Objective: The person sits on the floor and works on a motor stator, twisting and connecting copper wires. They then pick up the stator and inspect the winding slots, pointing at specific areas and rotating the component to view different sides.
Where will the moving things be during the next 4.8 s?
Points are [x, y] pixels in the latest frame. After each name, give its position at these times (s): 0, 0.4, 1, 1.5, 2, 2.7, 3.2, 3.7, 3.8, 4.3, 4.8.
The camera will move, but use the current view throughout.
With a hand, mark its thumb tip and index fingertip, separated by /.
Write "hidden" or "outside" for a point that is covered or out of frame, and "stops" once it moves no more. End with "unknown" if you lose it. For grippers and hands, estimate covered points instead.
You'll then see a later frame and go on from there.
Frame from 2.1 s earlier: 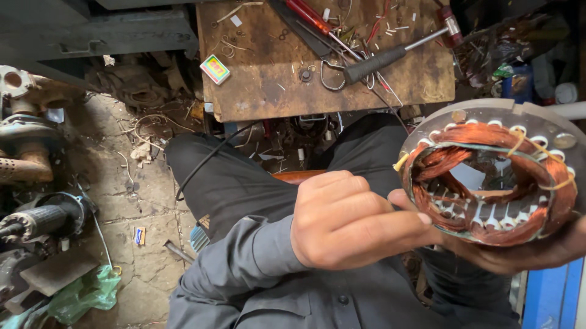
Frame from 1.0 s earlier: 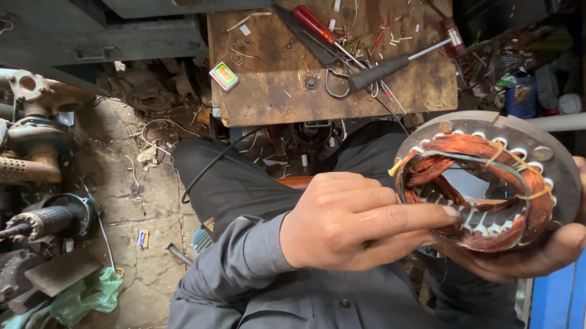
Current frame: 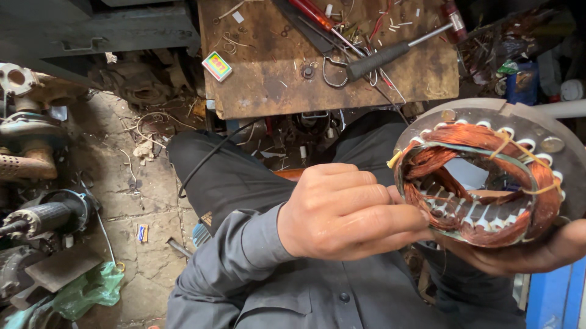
motor stator with copper windings: [490, 174] [492, 177] [489, 181] [488, 195] [490, 200] [493, 212] [482, 205] [448, 199] [440, 193] [459, 191] [459, 190]
left hand: [426, 231]/[422, 210] [427, 232]/[425, 209] [424, 230]/[407, 213] [424, 254]/[444, 201] [425, 246]/[440, 232] [426, 260]/[436, 230] [424, 238]/[418, 224] [399, 244]/[388, 237] [394, 238]/[385, 234] [409, 227]/[395, 225] [403, 221]/[404, 217]
right hand: [481, 203]/[581, 231] [544, 235]/[585, 251] [449, 216]/[471, 216] [461, 223]/[490, 251] [461, 223]/[481, 262] [456, 216]/[470, 259] [461, 215]/[476, 265] [464, 206]/[468, 255] [486, 200]/[449, 242] [466, 181]/[462, 227] [460, 190]/[471, 234]

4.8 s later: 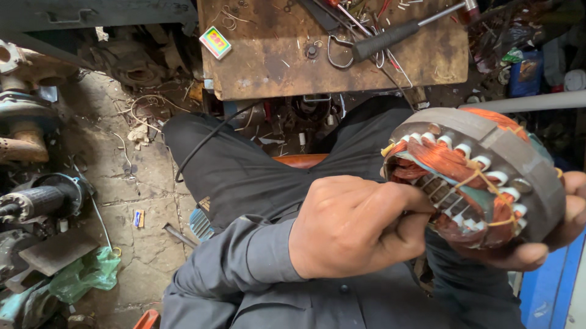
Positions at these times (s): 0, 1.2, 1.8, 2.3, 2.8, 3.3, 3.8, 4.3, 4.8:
motor stator with copper windings: [476, 178] [469, 176] [465, 174] [476, 172] [479, 165] [468, 151] [462, 150] [450, 152] [449, 156]
left hand: [415, 210]/[419, 206] [419, 215]/[420, 197] [429, 209]/[417, 199] [377, 204]/[379, 192] [368, 181]/[352, 154] [381, 174]/[379, 150] [381, 165]/[380, 159] [385, 193]/[383, 188] [383, 208]/[390, 208]
right hand: [473, 179]/[487, 224] [465, 204]/[506, 252] [446, 190]/[502, 240] [436, 181]/[507, 243] [416, 177]/[513, 222] [401, 171]/[537, 210] [419, 180]/[523, 211] [418, 192]/[513, 213] [428, 197]/[500, 216]

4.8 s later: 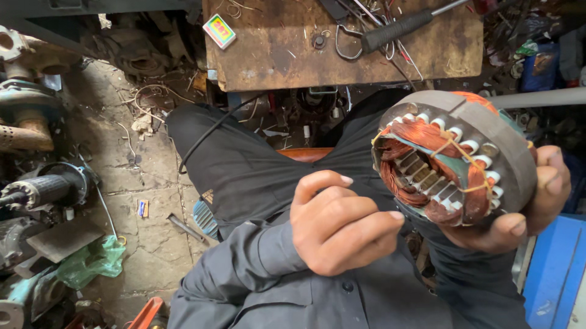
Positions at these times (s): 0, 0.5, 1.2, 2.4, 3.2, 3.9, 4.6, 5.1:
motor stator with copper windings: [456, 157] [485, 154] [468, 160] [461, 136] [478, 140] [480, 141] stops
left hand: [386, 210]/[394, 211] [414, 206]/[431, 171] [404, 204]/[409, 186] [425, 184]/[421, 173] [439, 212]/[445, 178] [418, 208]/[448, 187] [439, 216]/[462, 185] [437, 218]/[465, 191]
right hand: [432, 199]/[509, 222] [575, 193]/[503, 139] [440, 192]/[533, 216] [390, 178]/[554, 137] [419, 176]/[563, 135] [425, 166]/[557, 130] [471, 168]/[571, 123] [490, 171]/[559, 124]

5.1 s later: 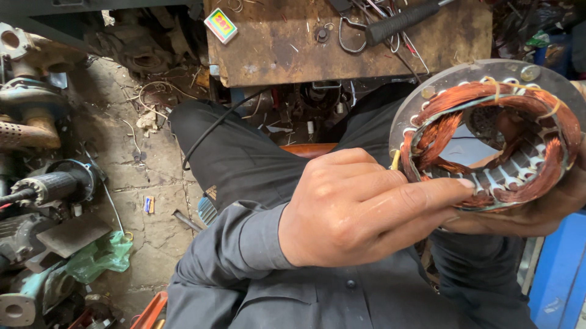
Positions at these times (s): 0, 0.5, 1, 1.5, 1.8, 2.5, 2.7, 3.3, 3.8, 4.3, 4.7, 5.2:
motor stator with copper windings: [487, 135] [480, 142] [470, 148] [487, 172] [465, 187] [438, 147] [429, 139] [426, 126] [430, 130] [433, 136] [433, 138] [432, 157]
left hand: [437, 212]/[465, 183] [443, 214]/[454, 190] [451, 220]/[451, 201] [355, 170]/[365, 137] [353, 160]/[412, 128] [333, 140]/[429, 82] [325, 131]/[416, 75] [322, 114]/[414, 93] [337, 107]/[426, 95] [344, 109]/[437, 104] [348, 114]/[429, 107] [344, 139]/[420, 98]
right hand: [495, 164]/[569, 114] [539, 176]/[584, 125] [560, 190]/[576, 134] [467, 223]/[527, 195] [557, 234]/outside [374, 182]/[534, 145] [401, 215]/[550, 164] [484, 223]/[506, 208] [500, 195]/[520, 174] [510, 201]/[514, 189] [514, 218]/[516, 203] [503, 224]/[511, 210]

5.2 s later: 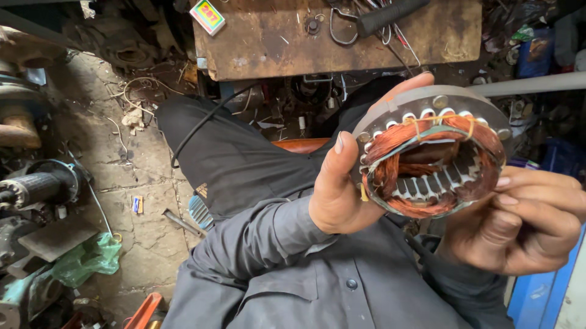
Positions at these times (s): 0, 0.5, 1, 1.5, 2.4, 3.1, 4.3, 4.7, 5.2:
motor stator with copper windings: [430, 151] [434, 160] [435, 165] [448, 195] [439, 158] [437, 162] [446, 195] [444, 198] [432, 190]
left hand: [342, 134]/[416, 91] [344, 164]/[429, 100] [347, 193]/[430, 106] [365, 237]/[446, 142] [361, 184]/[430, 102] [362, 193]/[427, 107] [365, 231]/[446, 140] [358, 236]/[435, 154] [339, 207]/[437, 136]
right hand: [502, 218]/[507, 203] [515, 225]/[521, 210] [500, 263]/[519, 261] [421, 236]/[479, 239] [441, 214]/[469, 214] [397, 234]/[416, 248] [404, 279]/[459, 227] outside/[467, 305] [406, 279]/[432, 272]

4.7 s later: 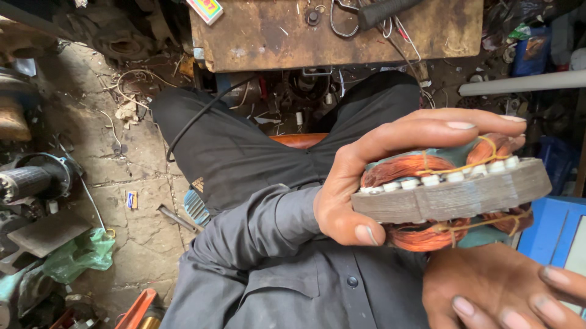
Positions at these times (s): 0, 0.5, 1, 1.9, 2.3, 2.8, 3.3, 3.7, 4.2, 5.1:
motor stator with copper windings: [452, 194] [441, 185] [441, 192] [444, 199] [441, 196] [447, 204] [451, 214] [437, 160] [426, 139] [425, 139]
left hand: [363, 232]/[444, 150] [346, 203]/[446, 131] [353, 208]/[453, 138] [349, 209]/[463, 137] [353, 208]/[452, 141] [355, 218]/[457, 154] [365, 236]/[478, 162] [375, 170]/[436, 115] [373, 117]/[418, 91] [365, 109]/[416, 92]
right hand: outside/[466, 302] [407, 275]/[433, 268] [384, 286]/[422, 234] [411, 256]/[465, 272] [416, 211]/[508, 244] [421, 220]/[537, 257] [431, 229]/[551, 264] [408, 206]/[523, 204] [395, 192]/[493, 157] [398, 195]/[437, 165]

